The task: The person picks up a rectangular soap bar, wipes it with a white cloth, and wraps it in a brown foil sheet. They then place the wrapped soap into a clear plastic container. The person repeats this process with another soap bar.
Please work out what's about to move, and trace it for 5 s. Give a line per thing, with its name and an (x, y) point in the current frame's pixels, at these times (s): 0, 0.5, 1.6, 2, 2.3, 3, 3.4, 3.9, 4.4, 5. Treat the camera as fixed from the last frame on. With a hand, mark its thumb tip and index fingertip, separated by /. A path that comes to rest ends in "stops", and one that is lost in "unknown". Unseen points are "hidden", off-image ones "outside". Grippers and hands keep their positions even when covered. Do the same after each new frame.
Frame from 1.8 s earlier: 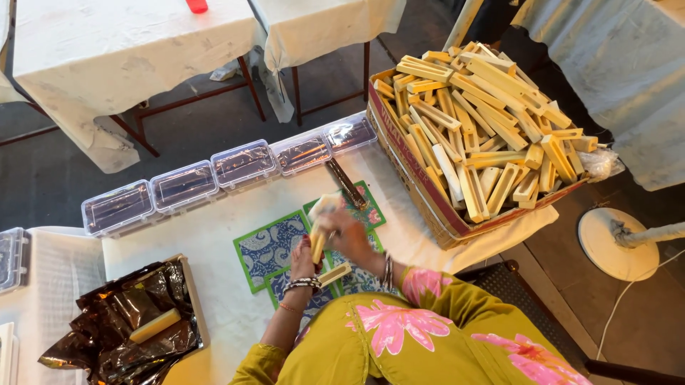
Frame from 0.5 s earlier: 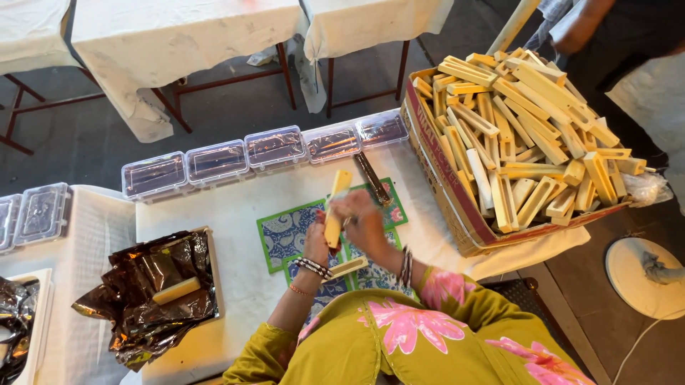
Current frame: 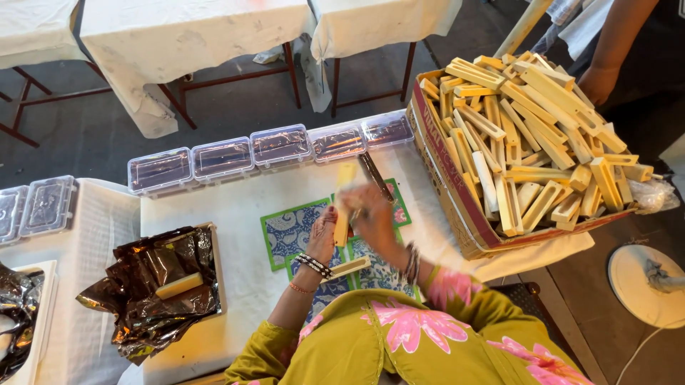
pale yellow slotted bar: (344, 205) (333, 197) (346, 214) (353, 216) (345, 207) (337, 207) (323, 230) (295, 256) stops
pale yellow slotted bar: (348, 267) (348, 267) (348, 267) (348, 267) (348, 267) (348, 267) (348, 267) (352, 267) (334, 231) (342, 204)
white cloth: (347, 202) (339, 213) (364, 200) (374, 174) (358, 214) (342, 229) (374, 226) (381, 247) (372, 238) (342, 230)
left hand: (332, 210)/(345, 217) (320, 204)/(335, 197) (341, 216)/(350, 223) (352, 218)/(350, 203) (339, 211)/(349, 204) (322, 209)/(346, 209) (327, 235)/(328, 241) (341, 267)/(332, 250) (331, 243)/(332, 247) (323, 211)/(345, 229)
right hand: (346, 207)/(340, 198) (339, 218)/(333, 213) (356, 208)/(351, 195) (370, 180)/(365, 172) (357, 218)/(355, 204) (346, 226)/(344, 225) (375, 224)/(374, 224) (380, 253)/(378, 245) (371, 235)/(369, 229) (345, 219)/(341, 214)

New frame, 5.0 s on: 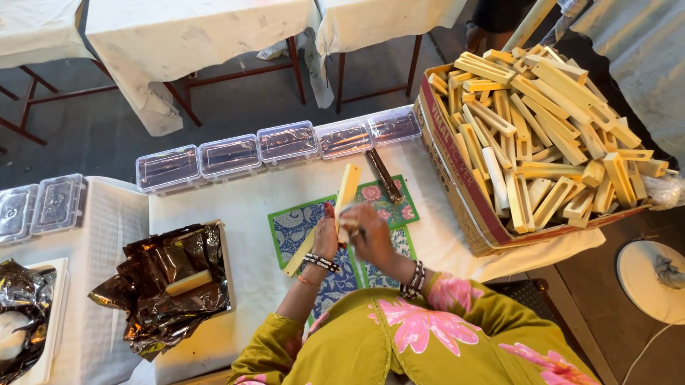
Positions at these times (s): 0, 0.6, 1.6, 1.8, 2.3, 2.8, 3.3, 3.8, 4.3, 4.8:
pale yellow slotted bar: (347, 201) (338, 208) (348, 220) (345, 219) (360, 221) (322, 205) (333, 218) (333, 224) (336, 234) (336, 236)
white cloth: (347, 227) (343, 231) (363, 202) (360, 199) (396, 186) (349, 233) (355, 210) (366, 200) (359, 196) (379, 186)
left hand: (328, 207)/(349, 226) (327, 212)/(342, 211) (327, 217)/(354, 210) (326, 215)/(354, 207) (359, 228)/(369, 226) (328, 209)/(337, 207) (337, 214)/(345, 204) (340, 217)/(353, 210) (335, 219)/(357, 227) (346, 217)/(356, 207)
right hand: (349, 216)/(345, 211) (344, 233)/(343, 226) (360, 221)/(349, 215) (363, 214)/(355, 204) (394, 179)/(389, 171) (348, 243)/(343, 235) (349, 221)/(343, 218) (365, 212)/(362, 202) (359, 212)/(353, 204) (376, 185)/(371, 176)

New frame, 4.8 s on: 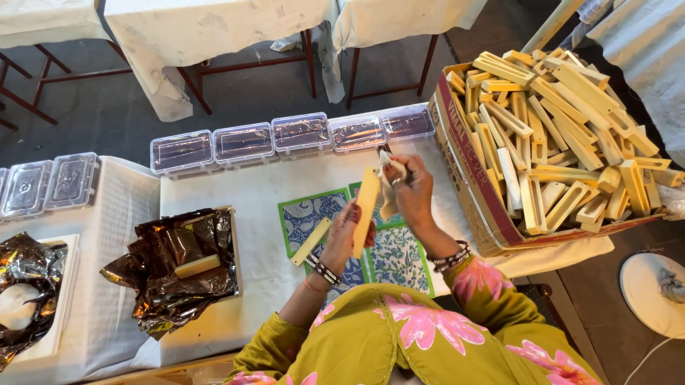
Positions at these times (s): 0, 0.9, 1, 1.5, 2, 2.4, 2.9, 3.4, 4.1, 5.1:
pale yellow slotted bar: (364, 212) (357, 216) (366, 214) (352, 210) (337, 199) (363, 216) (369, 218) (362, 220) (357, 216) (356, 245)
white cloth: (391, 180) (364, 205) (382, 182) (362, 230) (351, 238) (379, 202) (392, 188) (376, 199) (378, 198) (391, 218)
left hand: (357, 208)/(366, 200) (343, 207)/(362, 213) (362, 215)/(369, 223) (344, 209)/(355, 217) (329, 200)/(331, 188) (352, 210)/(359, 210) (375, 224)/(366, 207) (350, 213)/(361, 230) (347, 211)/(366, 226) (345, 231)/(342, 233)
right hand: (388, 179)/(383, 170) (371, 217)/(365, 206) (387, 197)/(380, 184) (358, 233)/(358, 225) (349, 245)/(348, 234) (371, 209)/(371, 202) (392, 195)/(388, 179) (373, 205)/(370, 200) (372, 196)/(372, 188) (373, 247)/(371, 234)

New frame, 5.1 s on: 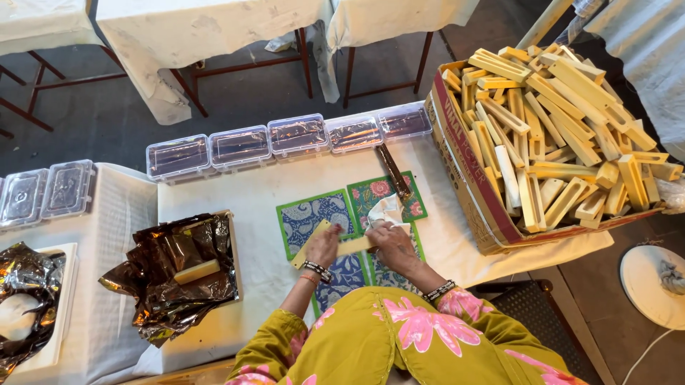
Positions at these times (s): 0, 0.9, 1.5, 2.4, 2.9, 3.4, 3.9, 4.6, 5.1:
pale yellow slotted bar: (309, 245) (341, 191) (339, 224) (336, 270) (333, 272) (331, 274) (332, 272) (371, 242) (371, 240)
pale yellow slotted bar: (353, 246) (352, 193) (341, 218) (341, 260) (340, 260) (340, 261) (340, 261) (377, 232) (377, 232)
brown and silver foil sheet: hidden hidden hidden hidden (185, 277) (190, 266) (185, 272) (309, 189) (337, 208)
left hand: (342, 232)/(339, 234) (348, 201)/(346, 192) (338, 227)/(325, 204) (271, 252)/(261, 243) (212, 292)/(204, 292) (200, 283)/(203, 286) (161, 283)/(161, 282) (282, 218)/(290, 218) (307, 230)/(312, 231)
right hand: (370, 248)/(368, 234) (355, 213)/(351, 204) (354, 238)/(358, 226) (363, 262)/(353, 250) (365, 260)/(353, 250) (360, 265)/(353, 250) (360, 265)/(353, 251) (395, 249)/(393, 234) (398, 248)/(392, 232)

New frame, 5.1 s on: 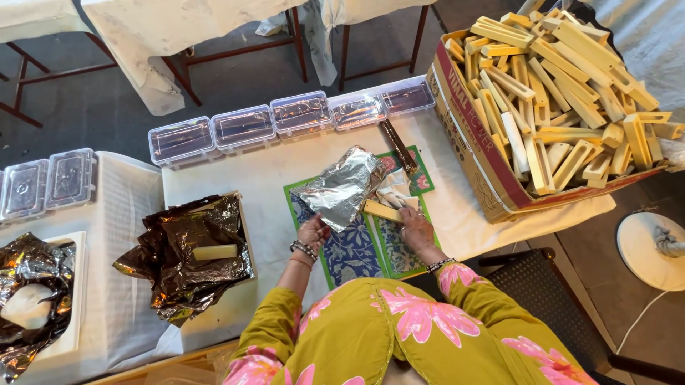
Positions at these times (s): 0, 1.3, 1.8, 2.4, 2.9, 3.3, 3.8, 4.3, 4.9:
pale yellow slotted bar: (383, 214) (394, 209) (395, 210) (398, 213) (393, 210) (395, 208) (343, 213) (335, 243) (335, 239)
pale yellow slotted bar: (384, 210) (396, 204) (397, 205) (400, 208) (394, 206) (396, 204) (343, 208) (334, 239) (334, 234)
brown and silver foil sheet: (342, 189) (264, 195) (269, 203) (355, 200) (329, 216) (329, 210) (333, 208) (327, 201) (327, 201)
left hand: (314, 212)/(319, 213) (288, 212)/(264, 201) (283, 225)/(285, 225) (327, 220)/(329, 221) (316, 234)/(299, 215) (345, 240)/(336, 218) (317, 231)/(308, 218) (329, 264)/(328, 248) (327, 256)/(326, 250)
right hand: (406, 225)/(400, 209) (407, 224)/(411, 211) (406, 225)/(412, 212) (407, 227)/(411, 210) (406, 225)/(411, 210) (406, 223)/(412, 209) (360, 222)/(362, 211) (352, 240)/(346, 229) (347, 245)/(344, 226)

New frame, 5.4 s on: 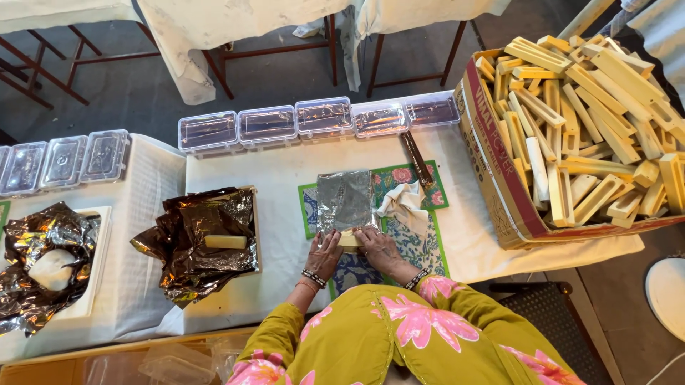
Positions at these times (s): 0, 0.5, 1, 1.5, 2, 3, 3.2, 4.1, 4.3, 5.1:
pale yellow slotted bar: (349, 236) (363, 234) (362, 237) (351, 234) (350, 234) (357, 228) (356, 228) hidden hidden hidden
white cloth: (405, 206) (411, 204) (465, 212) stops
left hand: (338, 252)/(339, 248) (339, 250)/(343, 239) (338, 250)/(342, 241) (339, 250)/(343, 240) (340, 242)/(339, 237) (335, 235)/(340, 226) (335, 235)/(341, 226) (337, 233)/(340, 230) (336, 233)/(340, 230) (342, 222)/(337, 215)
right hand: (363, 247)/(356, 229) (377, 222)/(371, 207) (422, 211)/(424, 203) (365, 243)/(355, 229) (363, 245)/(353, 230) (380, 225)/(379, 221) (378, 226)/(376, 222) (361, 235)/(361, 229) (362, 243)/(356, 232) (365, 220)/(351, 219)

